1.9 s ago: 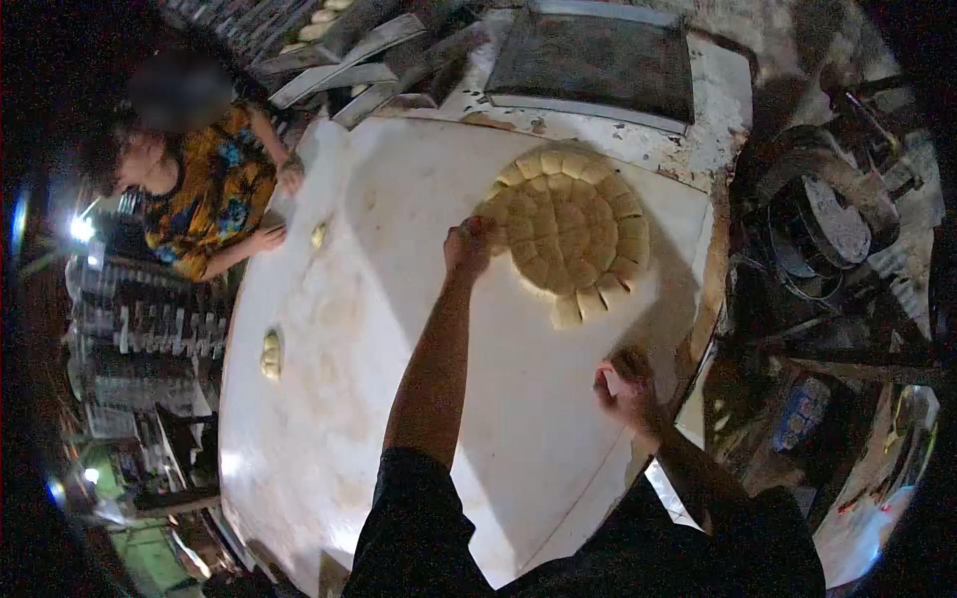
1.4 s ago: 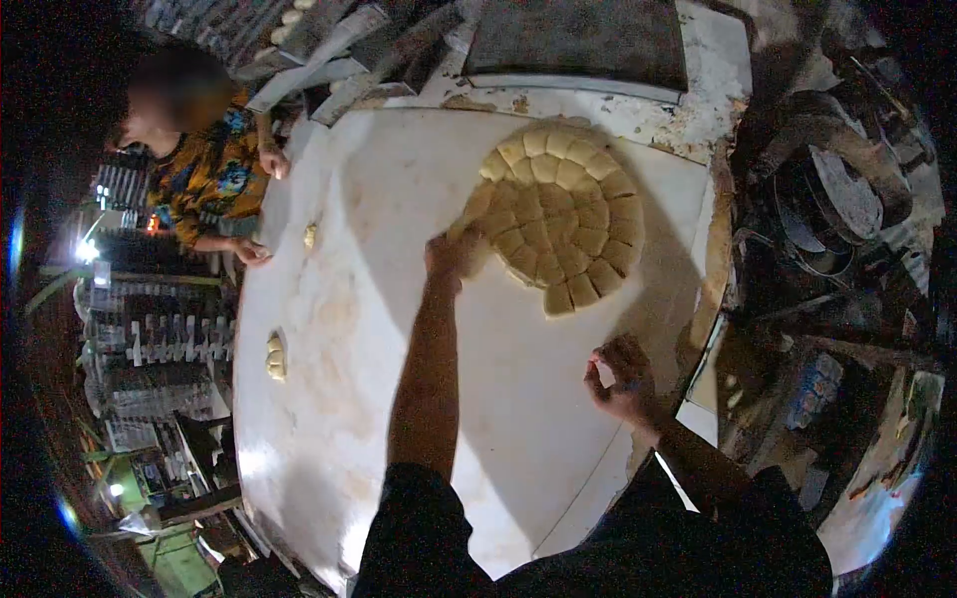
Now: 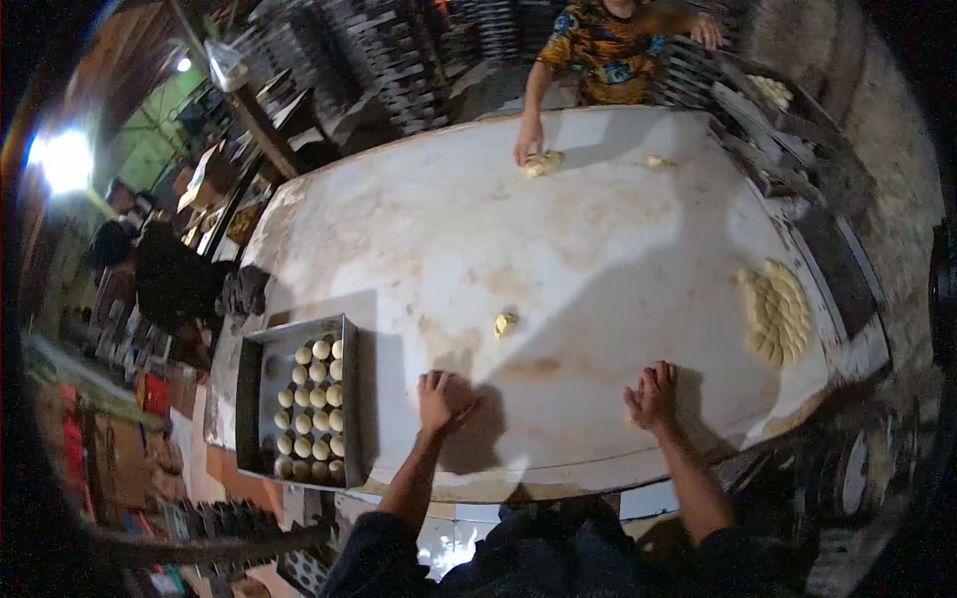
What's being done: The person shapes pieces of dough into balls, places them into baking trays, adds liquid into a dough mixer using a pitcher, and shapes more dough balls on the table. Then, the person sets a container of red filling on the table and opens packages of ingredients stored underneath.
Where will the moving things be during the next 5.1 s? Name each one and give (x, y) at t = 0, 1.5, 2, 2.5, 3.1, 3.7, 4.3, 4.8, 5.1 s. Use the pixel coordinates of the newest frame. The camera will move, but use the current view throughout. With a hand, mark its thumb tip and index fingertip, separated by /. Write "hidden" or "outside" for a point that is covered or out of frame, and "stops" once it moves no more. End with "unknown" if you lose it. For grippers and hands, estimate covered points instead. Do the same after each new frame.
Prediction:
pale dough piece: (632, 411) (510, 365) (322, 376) hidden hidden hidden (290, 384) stops
pale dough piece: hidden hidden hidden hidden (757, 343) (577, 419) hidden hidden hidden
pale dough piece: hidden hidden hidden hidden (767, 348) (601, 430) (621, 391) stops
left hand: (478, 401)/(459, 383) (292, 381)/(289, 371) (287, 376)/(261, 359) (652, 341)/(657, 319) (764, 340)/(763, 342) (584, 414)/(584, 407) (467, 389)/(455, 377) (468, 382)/(462, 369) (462, 411)/(460, 400)
right hand: (626, 390)/(642, 386) (498, 354)/(501, 356) (300, 360)/(294, 349) (716, 366)/(711, 364) (773, 353)/(767, 346) (602, 420)/(618, 419) (611, 385)/(624, 382) (604, 364)/(608, 357) (619, 381)/(620, 375)

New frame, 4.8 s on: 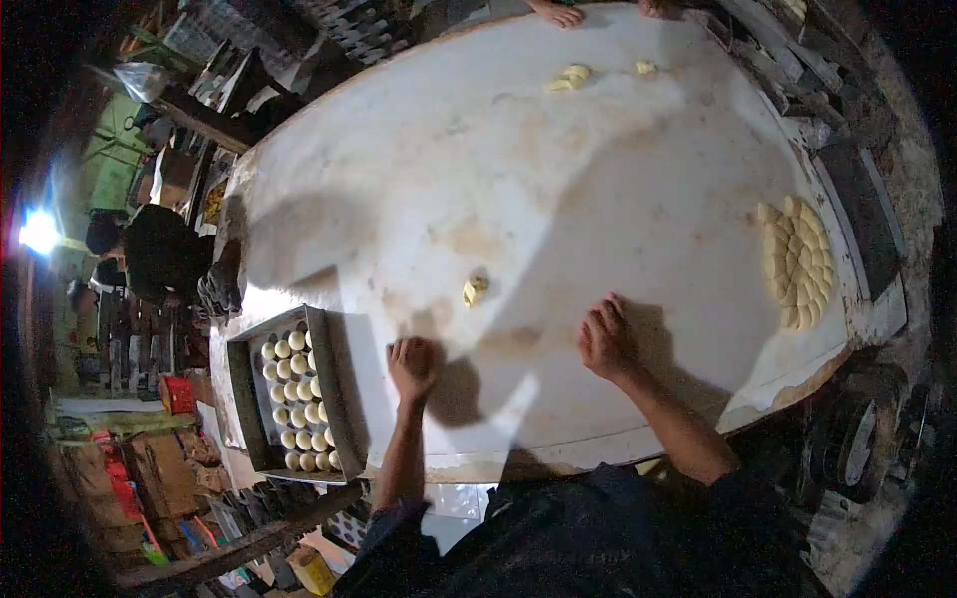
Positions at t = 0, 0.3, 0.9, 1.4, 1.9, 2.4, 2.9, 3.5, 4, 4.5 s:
pale dough piece: (610, 364) (612, 365) (608, 368) (260, 461) hidden hidden hidden hidden hidden hidden
pale dough piece: hidden hidden hidden hidden hidden (795, 308) (767, 319) (442, 405) hidden hidden
pale dough piece: hidden hidden hidden hidden hidden (803, 312) (776, 332) (550, 395) (603, 357) hidden
left hand: (435, 360)/(427, 347) (434, 389)/(430, 378) (369, 444)/(359, 419) (271, 461)/(272, 453) (374, 389)/(358, 361) (783, 327)/(781, 312) (766, 329)/(761, 312) (452, 403)/(447, 392) (467, 364)/(444, 349) (464, 360)/(456, 348)
right hand: (584, 334)/(588, 327) (603, 350)/(604, 344) (570, 354)/(577, 364) (264, 468)/(256, 459) (508, 362)/(514, 354) (807, 310)/(810, 321) (782, 331)/(784, 321) (563, 393)/(578, 385) (596, 355)/(610, 350) (595, 314)/(599, 309)

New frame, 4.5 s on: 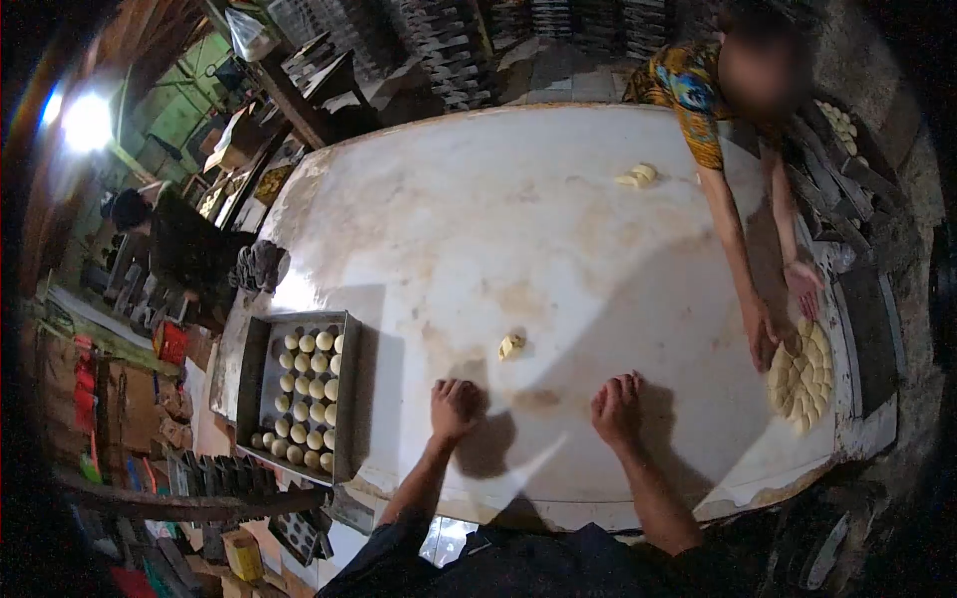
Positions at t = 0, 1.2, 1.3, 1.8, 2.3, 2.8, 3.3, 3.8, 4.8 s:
pale dough piece: hidden (278, 414) (266, 419) hidden hidden hidden (255, 425) stops
pale dough piece: hidden hidden hidden hidden (779, 323) (727, 363) (462, 455) (423, 452) hidden
pale dough piece: hidden hidden hidden hidden (779, 345) (724, 378) (500, 442) (600, 481) (593, 430)
left hand: (477, 406)/(474, 394) (254, 422)/(247, 410) (253, 427)/(243, 409) (353, 381)/(345, 360) (750, 346)/(750, 326) (726, 378)/(726, 361) (472, 453)/(470, 441) (428, 445)/(421, 435) (446, 425)/(447, 417)
right hand: (604, 395)/(608, 392) (252, 419)/(246, 406) (250, 428)/(242, 417) (545, 404)/(549, 401) (755, 432)/(758, 431) (756, 429)/(761, 427) (500, 440)/(525, 441) (598, 462)/(610, 460) (590, 418)/(592, 415)

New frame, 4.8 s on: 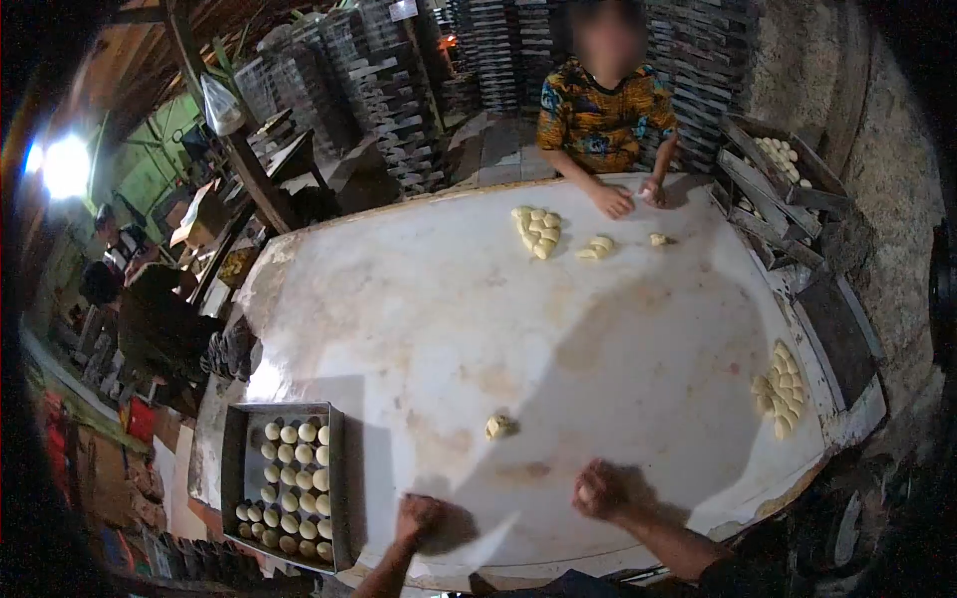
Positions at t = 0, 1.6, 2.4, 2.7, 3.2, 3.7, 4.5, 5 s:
deep metal baking tray: (284, 484) (263, 489) (255, 540) hidden hidden hidden hidden hidden
pale dough piece: (583, 490) (254, 491) hidden hidden hidden hidden hidden hidden
left hand: (440, 505)/(440, 498) (279, 543)/(267, 543) outside outside outside outside unknown
right hand: (579, 480)/(580, 477) (355, 473)/(353, 463) outside outside outside unknown

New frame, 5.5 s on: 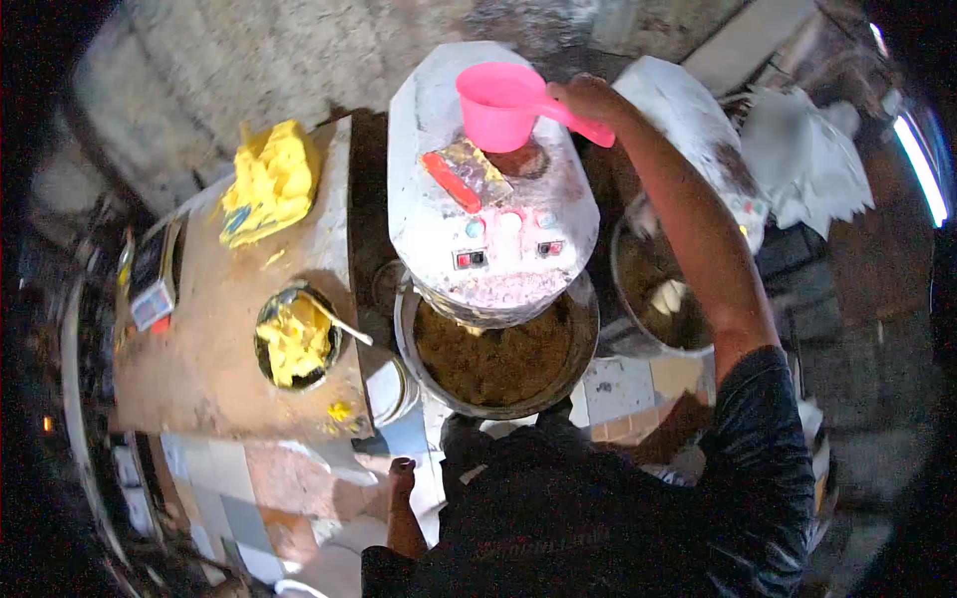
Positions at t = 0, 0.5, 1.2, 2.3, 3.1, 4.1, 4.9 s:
pink plastic pitcher scoop: (502, 105) (528, 105) (705, 272) (706, 328) (698, 329) stops
left hand: (413, 456)/(407, 456) (511, 502)/(516, 500) (534, 465)/(529, 466) (607, 443)/(592, 446) (613, 452)/(595, 457) (611, 452)/(606, 454) (615, 445)/(611, 450)
right hand: (546, 83)/(567, 96) (568, 90)/(569, 112) (752, 270)/(746, 292) (740, 329)/(736, 321) (731, 333)/(727, 320) stops

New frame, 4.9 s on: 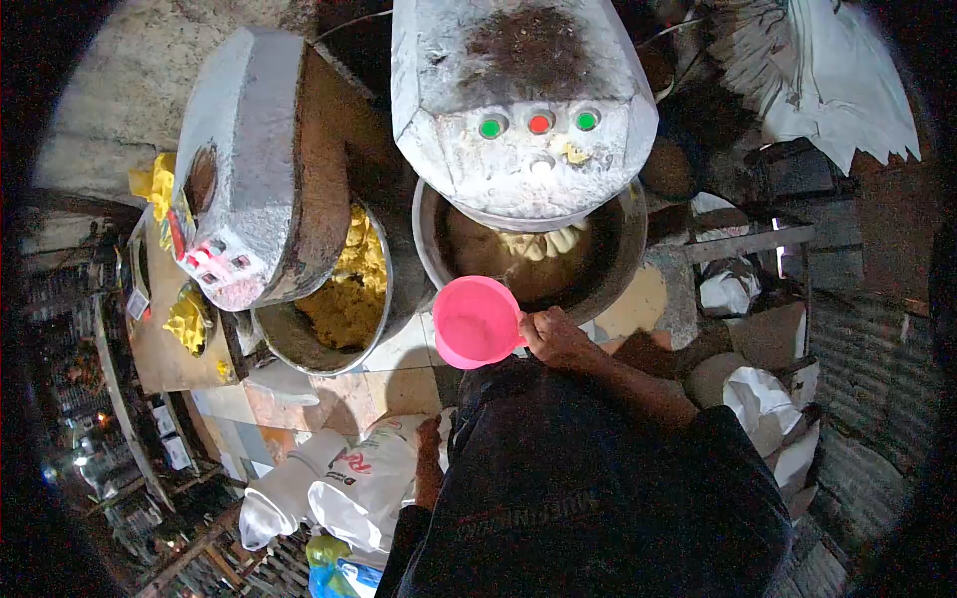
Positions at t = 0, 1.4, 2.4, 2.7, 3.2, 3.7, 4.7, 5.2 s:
pink plastic pitcher scoop: (477, 321) (466, 325) (178, 223) (171, 178) (190, 145) hidden hidden hidden
left hand: (439, 412)/(439, 415) (445, 417)/(446, 419) (423, 472)/(429, 469) (406, 474)/(414, 471) (317, 437)/(325, 435) (196, 517)/(199, 517) unknown
right hand: (526, 334)/(522, 314) (514, 329)/(507, 314) (173, 202)/(200, 208) (166, 152)/(178, 165) (170, 117)/(185, 110) (93, 363)/(87, 363) unknown

